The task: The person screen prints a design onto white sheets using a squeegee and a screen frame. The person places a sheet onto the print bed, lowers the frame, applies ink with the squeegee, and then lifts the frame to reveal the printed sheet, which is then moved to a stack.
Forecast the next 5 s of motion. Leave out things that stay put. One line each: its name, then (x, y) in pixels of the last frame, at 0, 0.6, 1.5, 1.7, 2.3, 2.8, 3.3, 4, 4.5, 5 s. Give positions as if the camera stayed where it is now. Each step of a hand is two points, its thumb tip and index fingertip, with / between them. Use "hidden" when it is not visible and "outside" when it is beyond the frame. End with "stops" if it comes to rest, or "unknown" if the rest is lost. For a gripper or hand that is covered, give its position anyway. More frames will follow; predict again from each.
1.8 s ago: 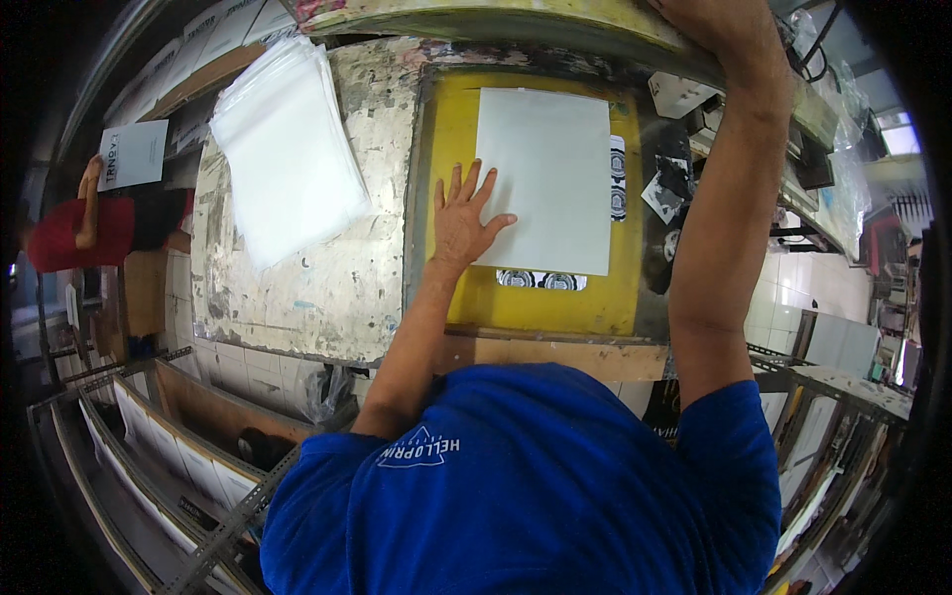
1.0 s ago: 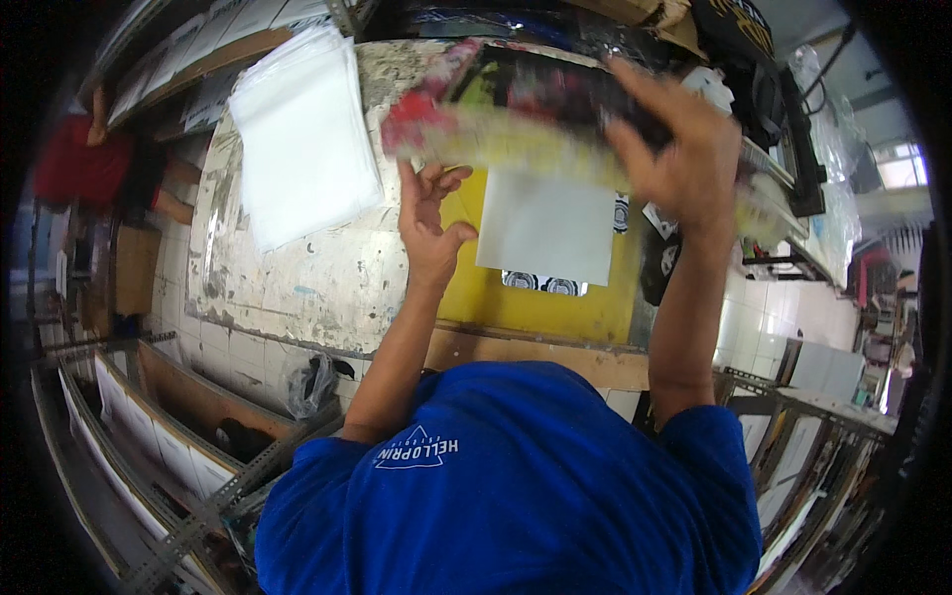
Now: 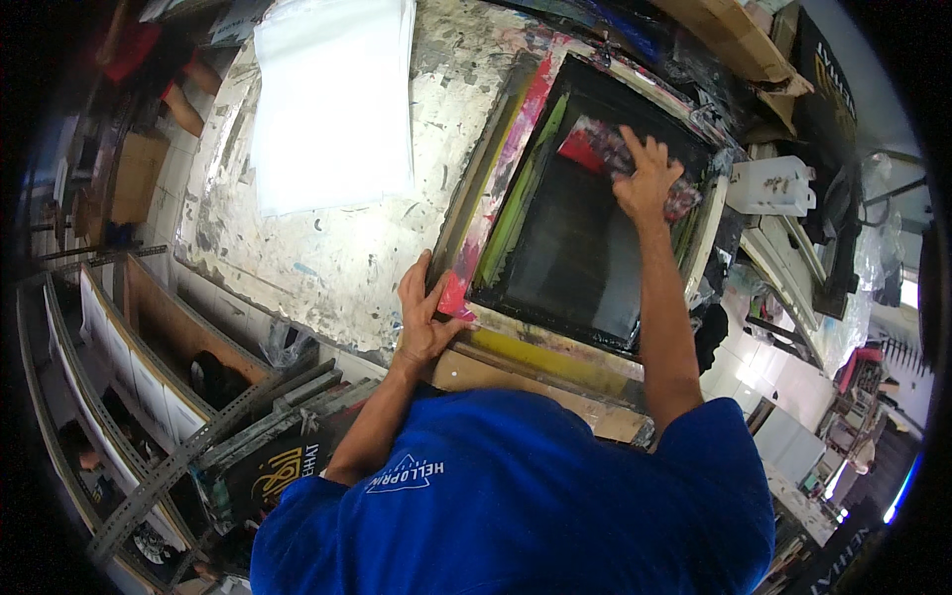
paint-stained screen frame: (588, 208) (583, 204) (687, 226) (749, 162) (794, 131) (766, 93) (734, 86) (745, 72) (767, 97) (809, 143)
ink-stained squeegee: (629, 167) (655, 101) (748, 224) (833, 163) (851, 118) (860, 84) (829, 55) (835, 54) (857, 82) hidden
white sheet: (603, 292) (603, 292) (603, 292) (603, 292) (606, 226) (537, 186) (309, 199) hidden hidden hidden
white sheet: hidden hidden hidden hidden hidden hidden hidden (322, 108) (511, 173) (602, 213)
left hand: (472, 321)/(450, 271) (477, 328)/(449, 272) (521, 204)/(437, 116) (543, 116)/(521, 84) (575, 113)/(567, 108) (386, 101)/(386, 104) (222, 211)/(213, 215) (386, 145)/(383, 137) (536, 236)/(537, 199) (601, 286)/(616, 252)
right hand: (622, 179)/(624, 129) (645, 96)/(640, 60) (748, 278)/(784, 196) (849, 185)/(848, 108) unknown

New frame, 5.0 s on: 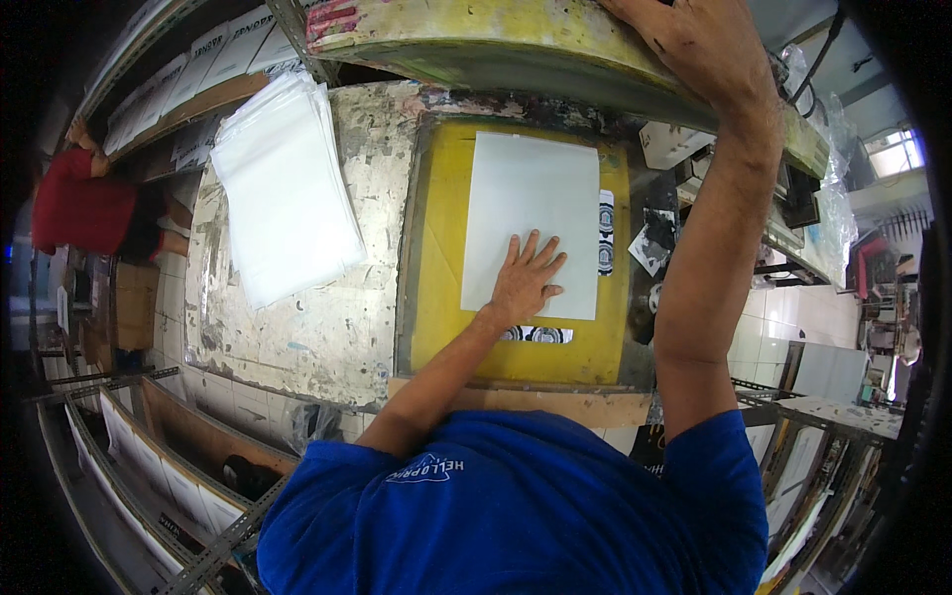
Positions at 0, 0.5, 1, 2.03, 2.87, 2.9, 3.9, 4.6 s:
paint-stained screen frame: (573, 57) (572, 69) (568, 86) (532, 150) (527, 217) (527, 216) (518, 222) (558, 205)
ink-stained squeegee: hidden hidden hidden (565, 102) (538, 247) (538, 231) (558, 99) (586, 224)
white sheet: (533, 223) (532, 233) (533, 235) (532, 270) stops
left hand: (559, 289)/(562, 254) (558, 306)/(563, 271) (539, 299)/(536, 254) (474, 261)/(386, 193) (445, 352)/(419, 316) (447, 352)/(418, 317) (452, 359)/(420, 321) (400, 260)/(349, 232)
right hand: outside outside (605, 2)/outside (607, 127)/(588, 59) (535, 259)/(518, 213) (536, 247)/(519, 201) (550, 107)/(540, 74) (555, 258)/(535, 188)

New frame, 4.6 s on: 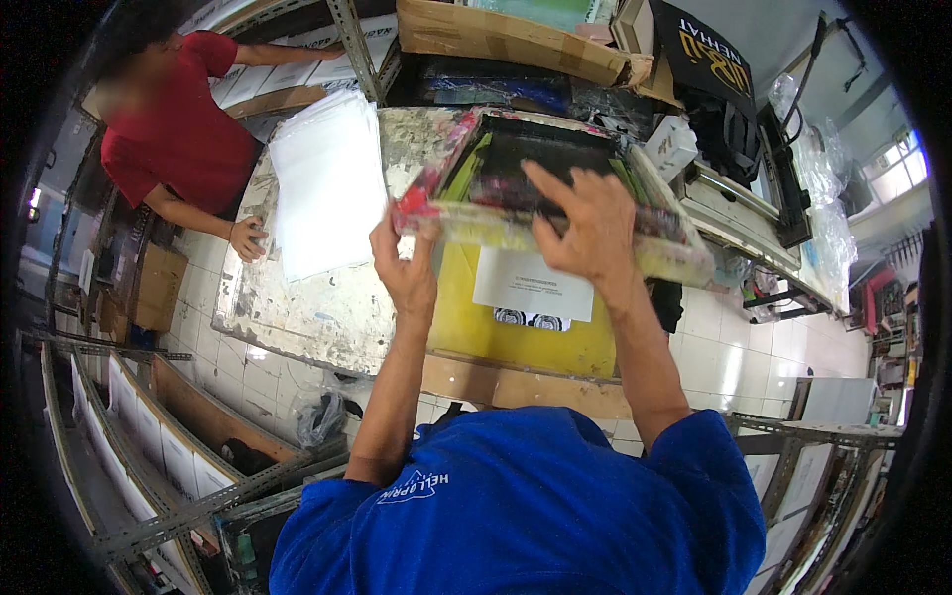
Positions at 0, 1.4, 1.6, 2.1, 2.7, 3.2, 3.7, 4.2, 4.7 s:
paint-stained screen frame: (547, 186) (542, 76) (538, 76) (549, 88) (548, 98) (552, 89) (544, 88) (539, 81) (537, 79)
ink-stained squeegee: (565, 193) (558, 32) (561, 31) (572, 39) (564, 44) (572, 33) (557, 35) stops
white sheet: (535, 275) (546, 250) (545, 241) (420, 215) (320, 205) stops
white sheet: hidden hidden hidden hidden hidden hidden hidden (334, 196) (372, 201)
left hand: (428, 227)/(390, 204) (503, 169)/(499, 165) (490, 164)/(489, 161) (329, 215)/(329, 216) (334, 292)/(439, 232) (318, 540)/(610, 486) (385, 209)/(371, 195) (376, 215)/(372, 211) (412, 223)/(408, 213)
right hand: (544, 221)/(528, 166) (574, 37)/(566, 20) (580, 36)/(570, 15) (588, 54)/(578, 23) (580, 56)/(573, 29) (587, 49)/(581, 23) (581, 46)/(573, 21) (582, 48)/(580, 20) (583, 38)/(577, 13)

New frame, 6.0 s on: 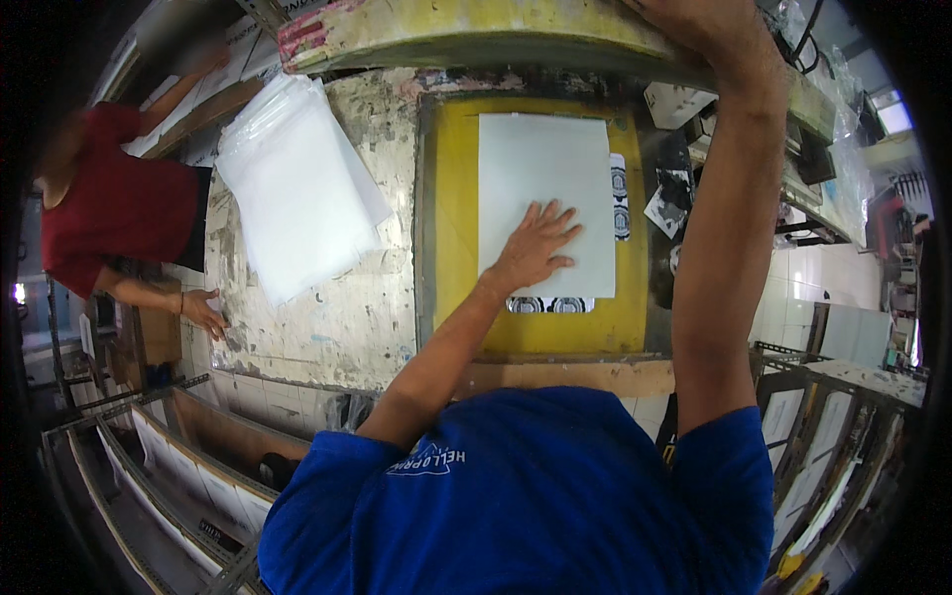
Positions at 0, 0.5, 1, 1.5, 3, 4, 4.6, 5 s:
paint-stained screen frame: (565, 42) (540, 186) (538, 191) (529, 190) (560, 113) (557, 0) (515, 16) (512, 18)
ink-stained squeegee: hidden (562, 233) (554, 270) (548, 123) (583, 67) outside stops
white sheet: (546, 204) hidden hidden hidden (546, 231) (539, 192) (324, 235) (243, 289)
left hand: (570, 263)/(577, 224) (463, 294)/(393, 240) (470, 329)/(440, 296) (470, 335)/(438, 303) (362, 176)/(336, 148) (435, 130)/(432, 130) (257, 290)/(255, 291) (251, 279)/(235, 286)
right hand: outside (580, 244)/(555, 186) (554, 282)/(529, 239) (547, 133)/(523, 92) (600, 100)/(566, 19) outside outside outside

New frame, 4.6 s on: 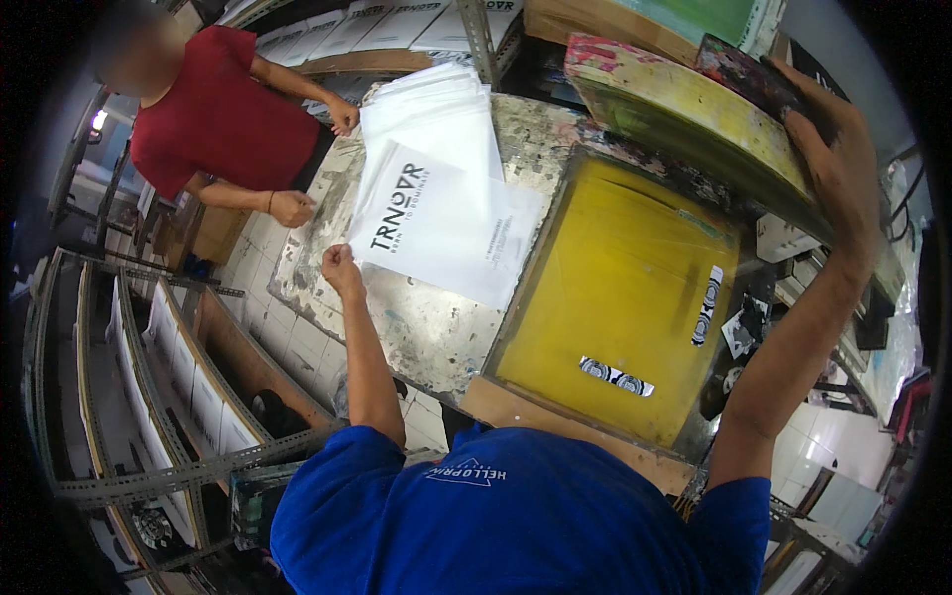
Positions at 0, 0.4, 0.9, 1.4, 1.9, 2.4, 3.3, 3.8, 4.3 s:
paint-stained screen frame: (707, 126) (704, 127) (714, 128) (737, 142) (750, 156) (742, 165) (713, 228) (650, 275) (643, 272)
ink-stained squeegee: (759, 83) (756, 87) (758, 88) (761, 99) hidden hidden (745, 193) (634, 358) (656, 270)
white sheet: (443, 226) (352, 236) (352, 236) (352, 236) (352, 236) (352, 236) hidden hidden hidden
white sheet: hidden hidden (489, 190) (602, 253) (648, 282) (648, 288) (647, 303) stops
left hand: (347, 244)/(345, 244) (350, 231)/(331, 230) (530, 240)/(528, 239) (606, 304)/(610, 264) (638, 338)/(654, 299) (640, 339)/(657, 301) (611, 296)/(587, 231) (543, 367)/(523, 317) (533, 371)/(520, 328)
right hand: (793, 112)/(780, 68) (793, 118)/(778, 72) (785, 116)/(773, 69) (786, 112)/(768, 80) (783, 109)/(768, 74) (778, 120)/(764, 81) (749, 220)/(752, 166) (625, 354)/(626, 315) (652, 279)/(650, 233)

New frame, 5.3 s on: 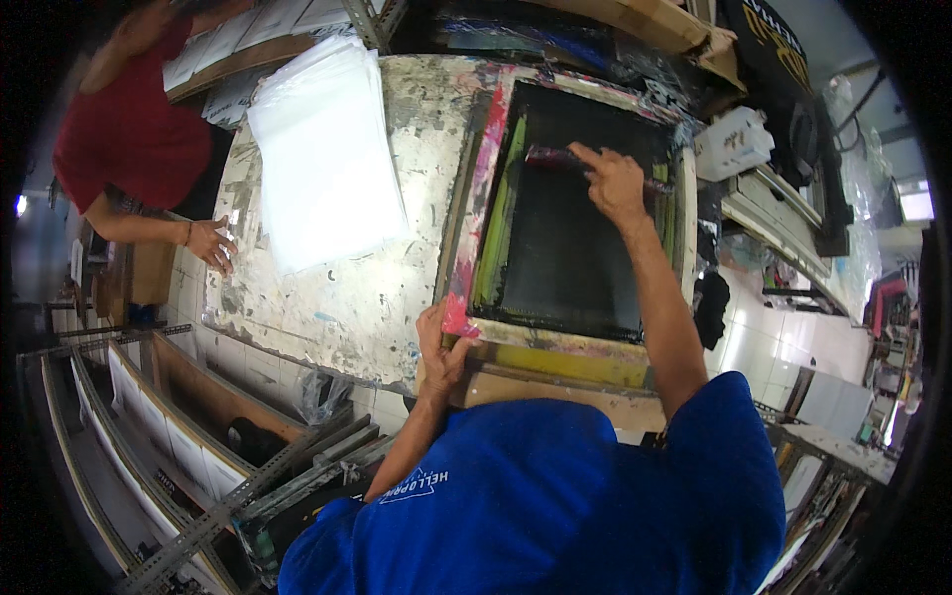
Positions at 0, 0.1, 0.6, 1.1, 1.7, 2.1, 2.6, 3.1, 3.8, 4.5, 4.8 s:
paint-stained screen frame: (580, 208) (578, 210) (614, 211) (687, 97) (689, 79) (632, 51) (615, 57) (627, 51) (621, 47) (689, 77) (681, 88)
ink-stained squeegee: (598, 170) (599, 209) (640, 255) (674, 180) (708, 81) (720, 20) (686, 4) (688, 6) (691, 2) hidden hidden
white sheet: (585, 248) (585, 248) (585, 248) (585, 248) (586, 224) (472, 209) (322, 257) (282, 276) (282, 276) (282, 276) hidden
white sheet: hidden hidden hidden hidden hidden hidden hidden (328, 165) (471, 205) (580, 227) (579, 229)
left hand: (482, 340)/(451, 300) (481, 337)/(449, 298) (460, 254)/(401, 217) (519, 135)/(506, 115) (514, 129)/(510, 129) (349, 195)/(350, 195) (236, 294)/(233, 296) (380, 179)/(370, 174) (500, 247)/(491, 214) (591, 282)/(597, 246) (590, 287)/(596, 250)
right hand: (591, 175)/(574, 146) (593, 215)/(575, 183) (622, 292)/(635, 216) (717, 81)/(716, 20) (722, 33)/(708, 3) (703, 26)/outside (717, 42)/outside (710, 50)/outside (721, 50)/outside (703, 26)/outside (698, 31)/outside

